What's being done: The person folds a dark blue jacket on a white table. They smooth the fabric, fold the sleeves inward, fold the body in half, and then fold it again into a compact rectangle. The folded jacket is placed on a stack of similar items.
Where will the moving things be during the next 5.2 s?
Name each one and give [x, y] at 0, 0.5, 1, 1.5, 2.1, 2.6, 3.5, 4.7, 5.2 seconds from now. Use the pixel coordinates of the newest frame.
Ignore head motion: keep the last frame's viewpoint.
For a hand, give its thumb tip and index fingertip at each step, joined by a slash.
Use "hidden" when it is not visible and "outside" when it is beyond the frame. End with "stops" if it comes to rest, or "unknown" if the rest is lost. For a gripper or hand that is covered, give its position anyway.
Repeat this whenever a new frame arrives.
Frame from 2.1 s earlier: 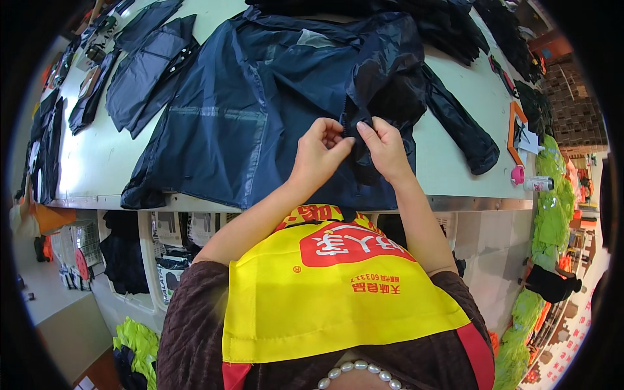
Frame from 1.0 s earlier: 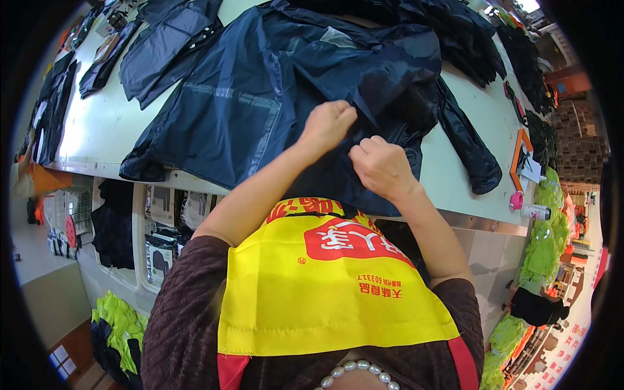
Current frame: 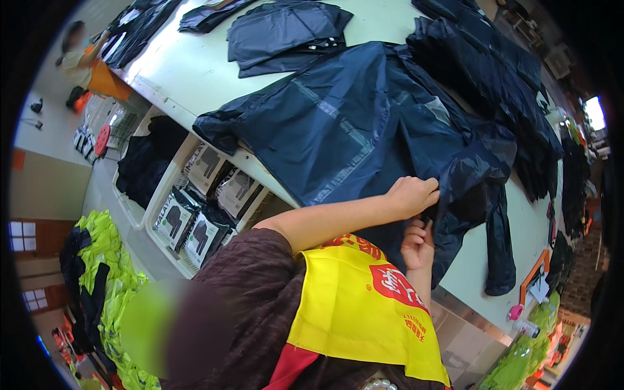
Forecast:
dark blue jacket: [385, 146] [396, 159] [418, 162] [416, 168] [423, 174] [427, 177] [424, 176] [430, 175] [423, 180]
left hand: [438, 194]/[428, 191] [254, 122]/[239, 119] [396, 202]/[397, 201] [370, 226]/[357, 243] [405, 202]/[408, 209] [422, 211]/[422, 213] [416, 222]/[407, 205] [409, 222]/[398, 199] [374, 216]/[367, 197]
right hand: [431, 222]/[421, 214] [511, 242]/[513, 238] [414, 201]/[409, 195] [410, 199]/[412, 189] [432, 218]/[425, 214] [428, 229]/[426, 225] [421, 226]/[421, 225] [416, 224]/[419, 222] [484, 215]/[492, 205]

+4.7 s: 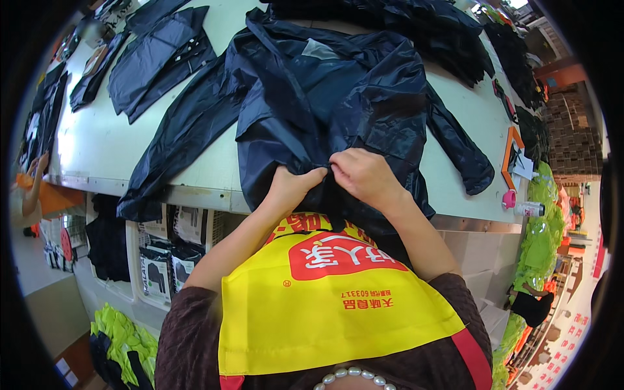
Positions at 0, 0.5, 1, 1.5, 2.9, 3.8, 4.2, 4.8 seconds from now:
dark blue jacket: [327, 112] [331, 120] [270, 106] [282, 131] [296, 130] [283, 142] [276, 131] [274, 135]
left hand: [327, 170]/[309, 153] [295, 181]/[283, 166] [180, 116]/[170, 118] [206, 119]/[205, 119] [179, 130]/[180, 138] [196, 136]/[196, 132] [192, 140]/[197, 127] [195, 141]/[203, 136]
right hand: [337, 167]/[338, 164] [420, 122]/[424, 109] [426, 221]/[427, 206] [372, 112]/[373, 109] [455, 101]/[456, 93] [377, 193]/[370, 189] [205, 151]/[224, 148] [228, 165]/[239, 155]

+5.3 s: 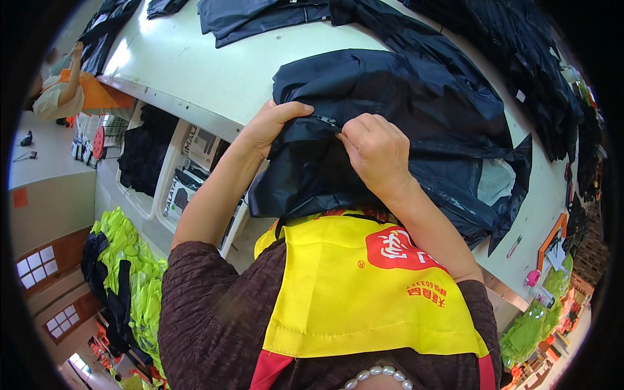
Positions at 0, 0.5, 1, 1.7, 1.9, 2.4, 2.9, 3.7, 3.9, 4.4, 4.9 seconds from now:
dark blue jacket: [405, 132] [403, 136] [404, 143] [414, 138] [394, 139] [396, 134] [420, 120] [417, 135] [417, 132] [400, 131] [374, 112]
left hand: [312, 108]/[314, 98] [320, 130]/[317, 107] [335, 139]/[331, 115] [287, 114]/[284, 93] [263, 104]/[258, 96] [267, 41]/[271, 48] [356, 28]/[351, 17] [447, 122]/[446, 117] [445, 122]/[442, 116] [448, 126]/[442, 117] [300, 72]/[297, 71]
right hand: [345, 130]/[351, 134] [354, 159]/[359, 156] [345, 159]/[361, 156] [395, 142]/[396, 146] [498, 167]/[497, 174] [508, 154]/[519, 149] [508, 136]/[516, 131] [495, 155]/[496, 153] [494, 155]/[495, 154] [496, 152]/[499, 154] [381, 94]/[381, 87]

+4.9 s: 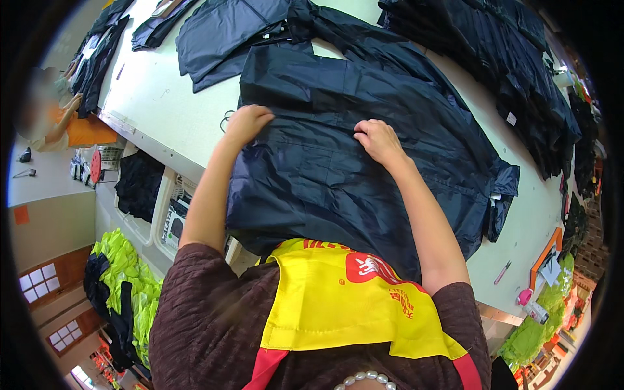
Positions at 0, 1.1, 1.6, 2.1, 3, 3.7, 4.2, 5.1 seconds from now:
dark blue jacket: [351, 156] [349, 156] [345, 155] [372, 169] [362, 198] [407, 295] [425, 180] [409, 171]
left hand: [275, 118]/[273, 116] [249, 122]/[244, 122] [247, 126]/[241, 127] [247, 123]/[241, 115] [192, 235]/[198, 217] unknown
right hand: [358, 136]/[358, 128] [353, 141]/[355, 136] [350, 140]/[357, 133] [436, 207]/[447, 198] [421, 184]/[446, 167] [392, 376]/[375, 363] [447, 310]/[441, 284] [456, 211]/[477, 200]

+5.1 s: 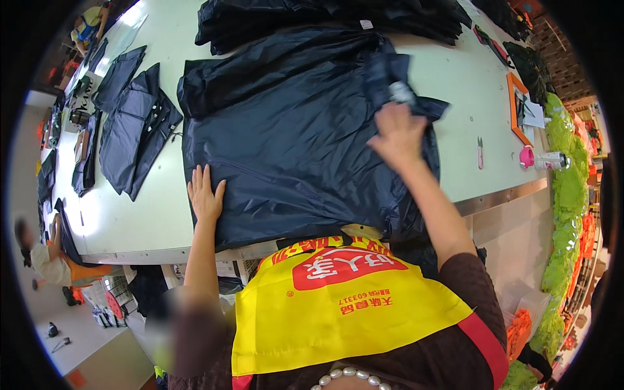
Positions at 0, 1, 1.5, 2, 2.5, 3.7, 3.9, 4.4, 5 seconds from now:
dark blue jacket: [307, 141] [305, 144] [323, 148] [316, 143] [296, 156] [298, 152] [299, 146] [296, 146] [291, 144]
left hand: [222, 177]/[204, 162] [195, 218]/[187, 215] [291, 196]/[280, 172] [376, 227]/[387, 207] [375, 241]/[377, 218] [172, 233]/[190, 231] [190, 224]/[191, 212] [216, 226]/[220, 209] [194, 213]/[193, 200]
right hand: [379, 139]/[389, 114] [398, 140]/[411, 118] [457, 194]/[461, 187] [415, 244]/[412, 242] [360, 155]/[345, 145] [371, 219]/[367, 190] [411, 174]/[414, 159] [421, 145]/[423, 149] [419, 140]/[427, 145]

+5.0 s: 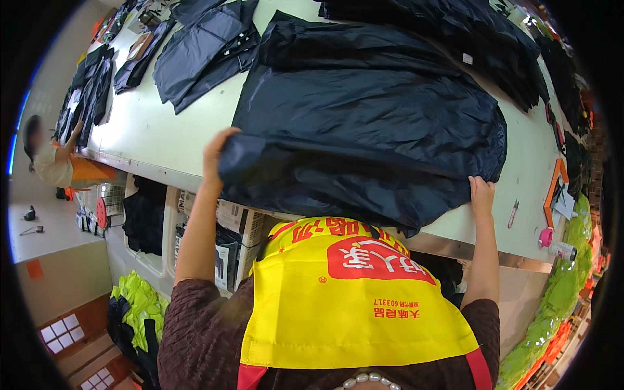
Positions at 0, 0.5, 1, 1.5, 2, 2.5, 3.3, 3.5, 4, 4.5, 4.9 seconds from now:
dark blue jacket: [366, 127] [363, 133] [362, 130] [369, 134] [376, 138] [372, 151] [362, 136] [368, 132] [363, 133] [367, 114] [372, 109]
left hand: [241, 150]/[246, 136] [246, 155]/[238, 135] [264, 208]/[261, 176] [247, 198]/[255, 180] [235, 173]/[232, 173] [301, 167]/[299, 142] outside [277, 31]/[252, 28] [260, 52]/[254, 52] [351, 82]/[346, 68] [410, 113]/[409, 81]
right hand: [470, 176]/[474, 184] [382, 228]/[389, 191] [411, 232]/[411, 208] [418, 233]/[422, 213] [456, 206]/[455, 206] [426, 203]/[442, 181] [457, 64]/[459, 63] [460, 70]/[478, 61] [467, 92]/[474, 105] [435, 22]/[453, 17] outside

